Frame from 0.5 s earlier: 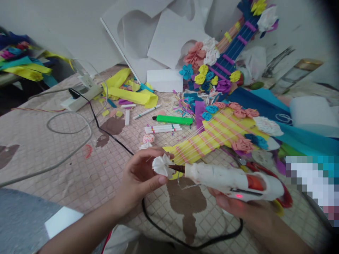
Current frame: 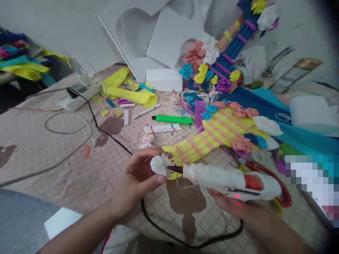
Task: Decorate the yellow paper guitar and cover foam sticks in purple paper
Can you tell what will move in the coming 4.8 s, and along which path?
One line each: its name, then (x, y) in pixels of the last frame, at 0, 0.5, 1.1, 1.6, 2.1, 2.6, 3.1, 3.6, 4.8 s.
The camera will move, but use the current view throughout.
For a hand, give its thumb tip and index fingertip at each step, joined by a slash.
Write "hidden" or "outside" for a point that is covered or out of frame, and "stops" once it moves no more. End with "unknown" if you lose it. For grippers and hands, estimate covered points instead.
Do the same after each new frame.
white hot glue gun: hidden (245, 167) (252, 157) (256, 158) stops
left hand: (164, 179)/(159, 156) (159, 169)/(155, 153) (157, 168)/(168, 158) (158, 166)/(174, 159) (159, 165)/(178, 159) (160, 166)/(174, 164) (156, 167)/(164, 167) (157, 169)/(163, 170) (165, 161)/(163, 161)

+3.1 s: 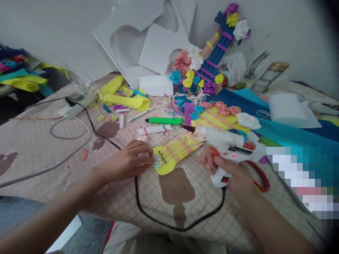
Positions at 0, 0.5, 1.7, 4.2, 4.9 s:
white hot glue gun: (225, 147) (225, 147) (226, 147) (217, 140) (223, 137)
white paper flower with purple speckles: hidden hidden hidden (192, 155) (190, 147)
left hand: (148, 163)/(155, 163) (149, 165)/(155, 166) (156, 158)/(155, 158) (127, 168)/(137, 172) (190, 155)/(191, 142)
right hand: (214, 157)/(216, 171) (213, 156)/(214, 170) (215, 157)/(216, 172) (197, 151)/(200, 144) (207, 142)/(203, 145)

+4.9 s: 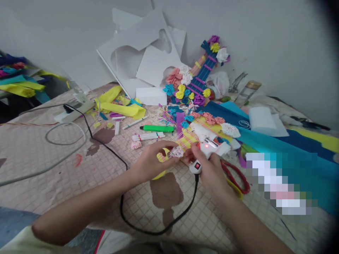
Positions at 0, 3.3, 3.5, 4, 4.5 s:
white hot glue gun: (206, 143) (209, 174) (205, 171) (206, 160) (207, 150)
white paper flower with purple speckles: (177, 152) (150, 149) (149, 149) (145, 146) (142, 150)
left hand: (177, 159)/(179, 147) (155, 160)/(150, 144) (156, 161)/(151, 144) (148, 157)/(145, 140) (143, 157)/(144, 146)
right hand: (192, 148)/(190, 150) (191, 185)/(190, 174) (185, 178)/(188, 172) unknown

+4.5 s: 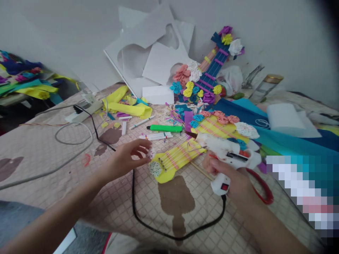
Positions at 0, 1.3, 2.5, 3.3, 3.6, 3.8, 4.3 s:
white hot glue gun: (224, 153) (223, 153) (206, 157) (208, 154) (210, 153) (215, 157) (214, 169)
white paper flower with purple speckles: (150, 152) (156, 161) (155, 158) (154, 160) (154, 160) (154, 160) hidden
white paper flower with red speckles: hidden hidden hidden (137, 147) (141, 142) (146, 147) (158, 156)
left hand: (151, 159)/(152, 147) (154, 160)/(153, 161) (155, 157)/(154, 160) (145, 149)/(146, 145) (145, 147)/(144, 136) (144, 149)/(147, 143) (158, 165)/(158, 152)
right hand: (210, 159)/(211, 173) (210, 159)/(208, 168) (192, 160)/(196, 174) (195, 159)/(198, 171) (198, 159)/(200, 171) (200, 163)/(200, 174) (198, 180)/(197, 177)

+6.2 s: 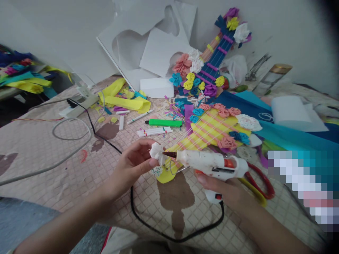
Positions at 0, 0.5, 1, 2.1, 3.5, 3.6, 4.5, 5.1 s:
white hot glue gun: (212, 167) (210, 165) (215, 158) (225, 155) (222, 156) (222, 156) (220, 153) (224, 159)
white paper flower with red speckles: (157, 152) (156, 150) (152, 151) (165, 175) (164, 173) (164, 173) (165, 174) hidden
left hand: (158, 161)/(158, 147) (158, 159)/(157, 146) (153, 160)/(153, 147) (164, 181)/(169, 175) (162, 184)/(167, 174) (163, 183)/(168, 174) (164, 183)/(169, 182) (200, 198)/(201, 186)
right hand: (195, 174)/(191, 173) (194, 174)/(192, 177) (198, 166)/(205, 182) (206, 161)/(211, 176) (203, 162)/(209, 176) (203, 161)/(209, 176) (204, 160)/(204, 174) (213, 161)/(199, 164)

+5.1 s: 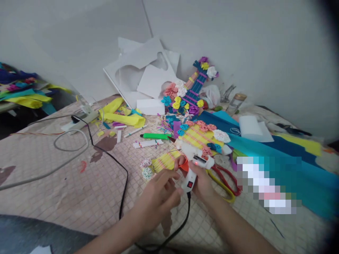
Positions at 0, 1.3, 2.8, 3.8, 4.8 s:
white hot glue gun: (193, 159) (107, 136) (118, 134) (117, 137) (117, 137)
white paper flower with green speckles: (147, 173) (147, 173) (147, 173) (147, 173) (145, 162)
white paper flower with purple speckles: (146, 164) (146, 164) (146, 164) (146, 164) (144, 153)
white paper flower with red speckles: hidden (156, 181) (156, 181) (156, 181) (152, 171)
left hand: (180, 191)/(182, 182) (114, 147)/(114, 149) (122, 143)/(116, 148) (105, 150)/(102, 158) (100, 186)/(106, 191)
right hand: (188, 163)/(180, 166) (141, 132)/(141, 130) (199, 147)/(198, 148) (186, 156)/(187, 160) (180, 155)/(171, 146)

